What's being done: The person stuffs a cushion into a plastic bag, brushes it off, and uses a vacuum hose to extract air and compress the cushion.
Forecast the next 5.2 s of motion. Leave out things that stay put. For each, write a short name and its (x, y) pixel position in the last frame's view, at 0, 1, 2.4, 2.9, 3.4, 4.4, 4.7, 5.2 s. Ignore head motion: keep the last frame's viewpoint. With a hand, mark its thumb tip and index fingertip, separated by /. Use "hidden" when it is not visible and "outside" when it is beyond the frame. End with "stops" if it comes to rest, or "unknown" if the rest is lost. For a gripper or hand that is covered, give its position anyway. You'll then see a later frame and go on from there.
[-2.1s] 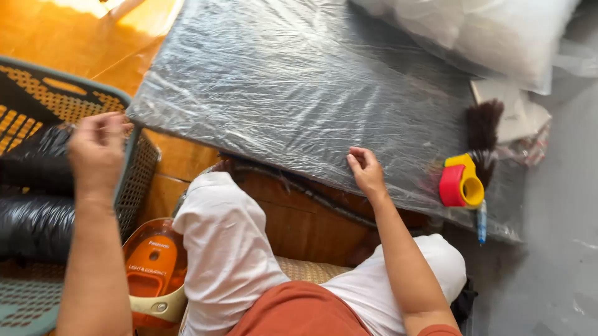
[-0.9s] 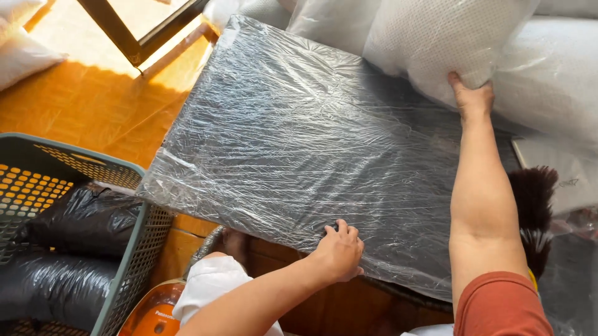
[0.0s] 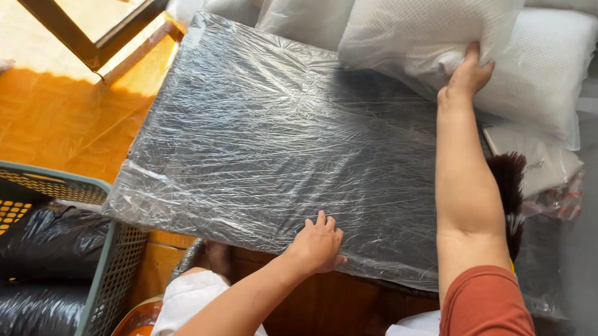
white cushion in clear plastic bag: (425, 33) (336, 142) (325, 148) (328, 135) (328, 128) (334, 130) (341, 138) (336, 136)
dark feather duster with blue handle: (510, 205) (510, 205) outside (457, 234) (269, 262) (401, 170) (366, 138) (317, 245)
left hand: (344, 258)/(331, 236) (250, 131)/(212, 120) (283, 183)/(284, 190) (202, 153)/(193, 157) (195, 148)/(205, 152) (230, 155)/(216, 163) (241, 169)/(229, 172) (236, 167)/(222, 167)
right hand: (478, 45)/(481, 45) (311, 252)/(310, 253) outside/(571, 290) (418, 277)/(423, 267) (342, 300)/(329, 278) (377, 229)/(374, 222) (431, 205)/(426, 202) (365, 300)/(367, 300)

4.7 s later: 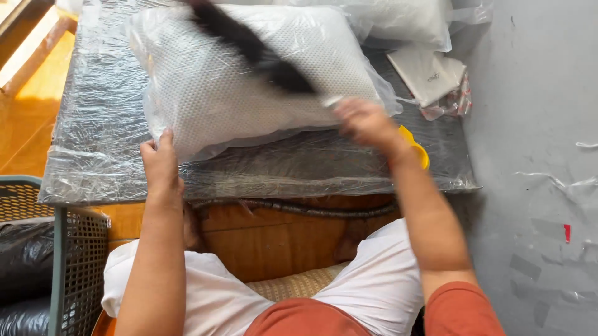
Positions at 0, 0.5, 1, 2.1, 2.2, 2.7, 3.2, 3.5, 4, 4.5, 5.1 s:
white cushion in clear plastic bag: (257, 79) (252, 79) (251, 77) (251, 77) (251, 77) (234, 74) (246, 100) (246, 101) (229, 122) (248, 144) (216, 167)
dark feather duster with blue handle: (271, 65) (240, 158) (240, 79) (180, 134) (284, 73) (333, 63) (371, 93) (361, 77) (292, 121) (282, 169) (369, 113)
left hand: (170, 129)/(162, 139) (165, 128)/(154, 136) (115, 130)/(105, 136) (265, 173)/(262, 174) (259, 153)/(256, 161) (160, 111)/(134, 115) (219, 144)/(183, 136) (234, 158)/(189, 156) (185, 159)/(158, 163) (232, 238)/(194, 235) (145, 260)/(145, 249)
right hand: (344, 112)/(341, 113) (303, 195)/(306, 197) (310, 142)/(305, 150) (284, 182)/(275, 162) (342, 131)/(339, 128) (327, 138)/(335, 139) (372, 152)/(374, 160) (364, 139)/(370, 147) (301, 199)/(311, 198) (353, 197)/(360, 189) (384, 168)/(390, 158)

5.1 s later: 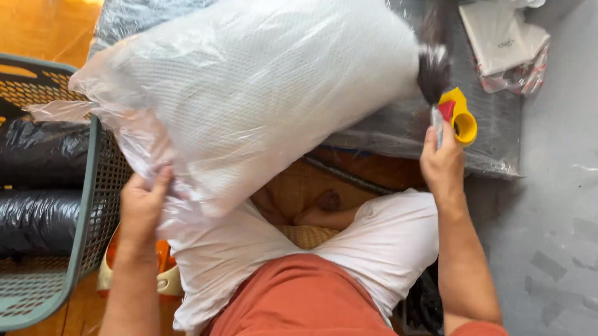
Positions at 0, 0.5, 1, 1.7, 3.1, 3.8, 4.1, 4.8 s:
white cushion in clear plastic bag: (252, 93) (269, 83) (267, 82) (272, 107) (293, 90) (290, 87) (264, 88) (267, 93)
dark feather duster with blue handle: (434, 61) (449, 80) (438, 34) (297, 146) (407, 5) outside (402, 12) (277, 135)
left hand: (171, 171)/(172, 161) (206, 158)/(168, 130) (239, 163)/(210, 125) (207, 82)/(191, 63) (292, 168)/(256, 120) (285, 167)/(260, 120) (213, 128)/(153, 105) (229, 160)/(228, 157)
right hand: (431, 130)/(439, 121) (432, 163)/(445, 147) (446, 100)/(462, 79) (383, 203)/(379, 196) (437, 75)/(446, 74) (429, 56)/(442, 64) (430, 95)/(429, 102) (343, 182)/(351, 180)

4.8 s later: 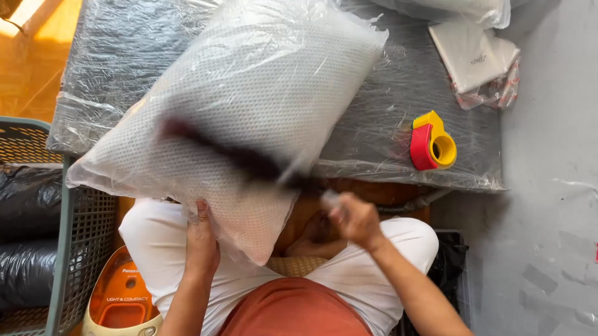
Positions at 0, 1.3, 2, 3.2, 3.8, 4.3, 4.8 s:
white cushion in clear plastic bag: (245, 126) (241, 124) (197, 105) (276, 116) (248, 114) stops
dark feather duster with blue handle: (257, 166) outside (342, 84) (290, 197) (232, 154) (322, 2) (362, 33)
left hand: (208, 197)/(208, 191) (208, 197)/(208, 190) (65, 121)/(25, 116) (230, 131)/(191, 99) (297, 195)/(265, 159) (298, 192)/(261, 162) (294, 198)/(257, 166)
right hand: (325, 210)/(334, 207) (381, 37)/(391, 52) (340, 187)/(343, 186) (355, 246)/(358, 217) (329, 132)/(320, 116) (373, 26)/(391, 17) (405, 92)/(415, 92)

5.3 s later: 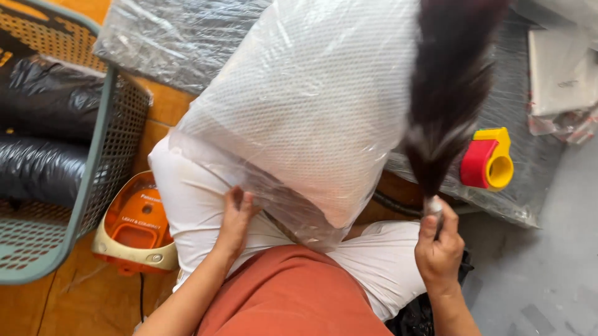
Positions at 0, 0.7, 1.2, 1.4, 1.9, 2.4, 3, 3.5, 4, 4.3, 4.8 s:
white cushion in clear plastic bag: (313, 103) (324, 98) (328, 70) (317, 15) outside (334, 1) (365, 51) (362, 51) (371, 72) stops
dark feather duster with blue handle: (444, 112) (400, 114) (428, 73) (452, 60) (540, 31) (443, 81) (356, 106) (455, 68) (521, 46) (419, 4) outside
left hand: (246, 197)/(241, 186) (257, 185)/(274, 176) (280, 131)/(261, 135) (196, 36)/(160, 20) (305, 54)/(294, 73) (263, 17)/(270, 29) outside outside (372, 68)/(329, 6) (367, 104)/(339, 40) (362, 107)/(332, 43)
right hand: (428, 217)/(437, 201) (404, 209)/(401, 193) (422, 156)/(423, 151) (436, 148)/(429, 149) (477, 74)/(493, 90) (396, 169)/(399, 170) (408, 174)/(415, 173) (409, 165)/(402, 165) (500, 133)/(512, 131) (494, 64)/(500, 53) outside

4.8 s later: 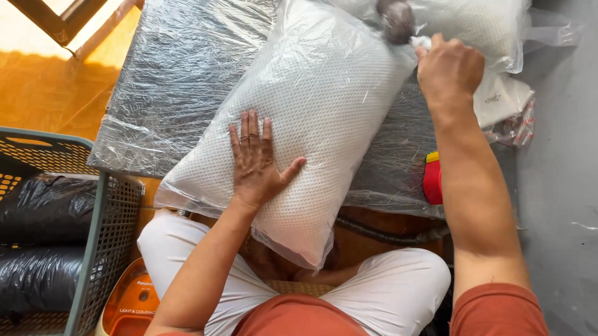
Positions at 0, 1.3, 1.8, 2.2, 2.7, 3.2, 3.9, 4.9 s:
white cushion in clear plastic bag: (294, 131) (294, 131) (310, 140) (316, 134) (286, 104) (302, 120) (297, 110) (299, 97)
dark feather duster with blue handle: (397, 21) (357, 111) (407, 117) (361, 95) (386, 87) (235, 218) (224, 204) (451, 93)
left hand: (306, 161)/(267, 118) (238, 221)/(198, 206) (222, 172)/(202, 155) (280, 199)/(284, 194) (231, 182)/(243, 184) (248, 210)/(259, 213) (214, 216)/(210, 216) (267, 143)/(247, 100)
right hand: (420, 51)/(439, 45) (372, 189)/(373, 186) (357, 180)/(350, 185) (331, 203)/(344, 205) (403, 169)/(414, 144) (292, 276)/(284, 249) (303, 263)/(298, 236) (454, 139)/(459, 129)

